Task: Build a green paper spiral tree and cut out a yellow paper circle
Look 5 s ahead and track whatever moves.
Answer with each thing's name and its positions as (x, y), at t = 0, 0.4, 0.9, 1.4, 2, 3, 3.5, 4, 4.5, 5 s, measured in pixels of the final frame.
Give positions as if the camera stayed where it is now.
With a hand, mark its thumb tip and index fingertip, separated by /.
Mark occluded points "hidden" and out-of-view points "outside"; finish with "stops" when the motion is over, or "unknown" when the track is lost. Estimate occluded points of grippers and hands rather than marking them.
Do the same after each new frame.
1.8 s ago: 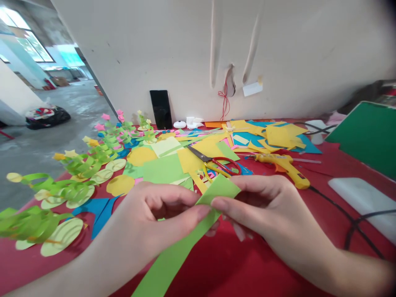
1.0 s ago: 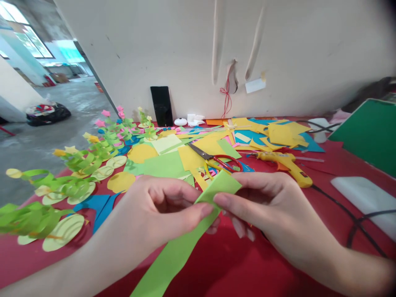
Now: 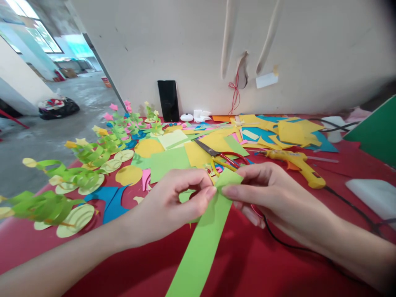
long green paper strip: (198, 254) (201, 259) (204, 264) (207, 272) (206, 279) (210, 257) (213, 244) (209, 244) (215, 243) (214, 240)
left hand: (211, 188)/(201, 207) (213, 186)/(203, 206) (211, 183)/(202, 206) (209, 185)/(209, 213) (212, 190)/(202, 215) (220, 194)/(201, 214) (218, 191)/(199, 214) (218, 190)/(204, 211) (219, 195)/(207, 214) (219, 194)/(205, 214)
right hand: (223, 194)/(230, 204) (221, 202)/(232, 211) (219, 207)/(226, 214) (218, 224)/(224, 223) (214, 234)/(224, 233) (227, 190)/(234, 197) (231, 181)/(243, 185) (235, 182)/(246, 183) (232, 174)/(249, 180) (229, 167)/(239, 174)

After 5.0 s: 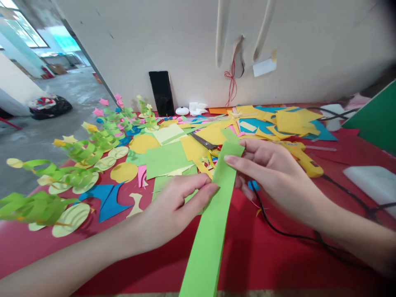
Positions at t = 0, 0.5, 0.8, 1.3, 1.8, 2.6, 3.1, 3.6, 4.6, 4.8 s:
long green paper strip: (209, 233) (205, 228) (208, 226) (209, 225) (211, 222) (213, 219) (214, 212) (217, 215) (201, 240) (191, 243)
left hand: (214, 187)/(200, 208) (209, 176)/(198, 198) (210, 176)/(198, 202) (213, 181)/(201, 206) (214, 186)/(200, 209) (211, 176)/(198, 201) (212, 185)/(202, 211) (203, 177)/(197, 202) (220, 200)/(212, 221) (223, 200)/(204, 222)
right hand: (224, 159)/(234, 165) (220, 166)/(223, 186) (218, 184)/(224, 204) (227, 180)/(232, 197) (228, 169)/(237, 192) (217, 195)/(229, 218) (222, 193)/(229, 215) (219, 204)/(229, 226) (223, 191)/(223, 196) (224, 191)/(225, 198)

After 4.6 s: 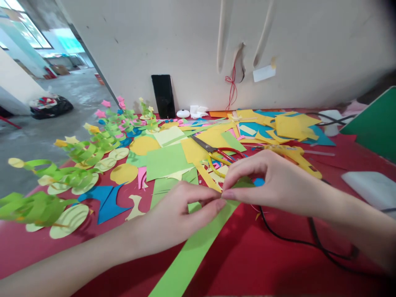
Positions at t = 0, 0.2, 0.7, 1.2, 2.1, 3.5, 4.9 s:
long green paper strip: (201, 243) (191, 246) (199, 237) (205, 229) (216, 197) (224, 203) (230, 208)
left hand: (220, 203)/(212, 225) (223, 203)/(203, 226) (224, 206)/(203, 235) (226, 208)/(223, 236) (226, 200)/(231, 215) (217, 190)/(220, 212) (219, 198)/(206, 222)
right hand: (223, 194)/(223, 199) (224, 195)/(225, 201) (246, 171)/(239, 174) (262, 160)/(260, 163) (241, 155)/(244, 167) (226, 210)/(219, 218) (235, 217)/(234, 226)

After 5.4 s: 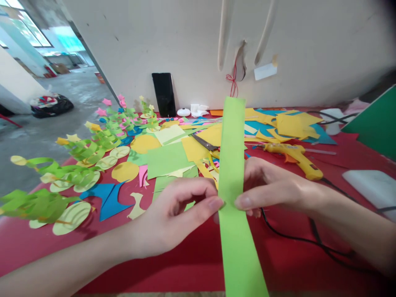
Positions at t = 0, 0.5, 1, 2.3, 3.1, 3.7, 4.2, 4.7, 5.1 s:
long green paper strip: (232, 200) (234, 204) (233, 201) (236, 196) (234, 192) (235, 183) (237, 181) (248, 167) (240, 172)
left hand: (220, 198)/(210, 222) (223, 203)/(209, 223) (222, 200)/(208, 223) (222, 191)/(212, 220) (222, 198)/(210, 220) (221, 195)/(205, 216) (219, 190)/(208, 214) (217, 189)/(219, 206) (227, 192)/(230, 209)
right hand: (235, 208)/(233, 217) (238, 206)/(236, 215) (235, 197)/(235, 206) (230, 213)/(235, 220) (228, 201)/(230, 208) (231, 192)/(232, 201) (229, 193)/(234, 202) (233, 180)/(238, 189) (232, 177)/(236, 184)

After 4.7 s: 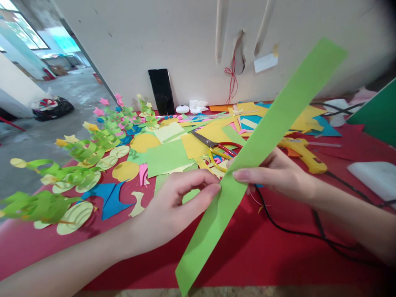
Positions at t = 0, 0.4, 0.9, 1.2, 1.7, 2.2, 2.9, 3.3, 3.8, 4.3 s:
long green paper strip: (247, 163) (240, 168) (238, 173) (238, 174) (241, 170) (246, 168) (242, 162) (266, 160) (261, 177) (251, 189)
left hand: (217, 186)/(219, 204) (227, 189)/(231, 206) (226, 193)/(233, 205) (227, 194)/(237, 208) (228, 192)/(238, 204) (225, 192)/(233, 200) (216, 176)/(218, 174) (212, 178)/(217, 176) (216, 181)/(220, 184) (215, 184)/(223, 182)
right hand: (233, 176)/(237, 185) (232, 173)/(235, 180) (233, 173)/(234, 177) (235, 174)/(238, 180) (235, 170)/(242, 177) (251, 142)/(265, 152) (225, 174)/(225, 179) (224, 179)/(232, 192) (220, 190)/(230, 199) (225, 187)/(226, 192)

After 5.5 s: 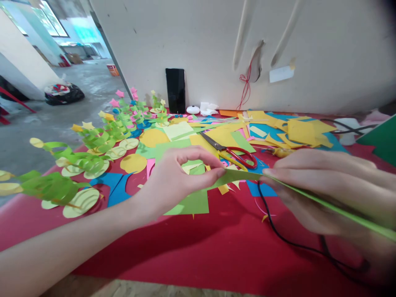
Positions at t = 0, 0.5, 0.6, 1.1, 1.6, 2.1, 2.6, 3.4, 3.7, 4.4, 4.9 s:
long green paper strip: (269, 180) (278, 154) (278, 149) (244, 175) (298, 132) (292, 134) (248, 186) (257, 184) (254, 175) (264, 171) (290, 163)
left hand: (223, 169)/(223, 173) (219, 169)/(217, 173) (219, 174)/(219, 176) (242, 196)/(239, 217) (240, 194)/(235, 226) (239, 196)/(249, 217) (242, 184)/(250, 213) (246, 209)/(249, 237) (243, 204)/(249, 228) (239, 205)/(234, 228) (227, 190)/(232, 202)

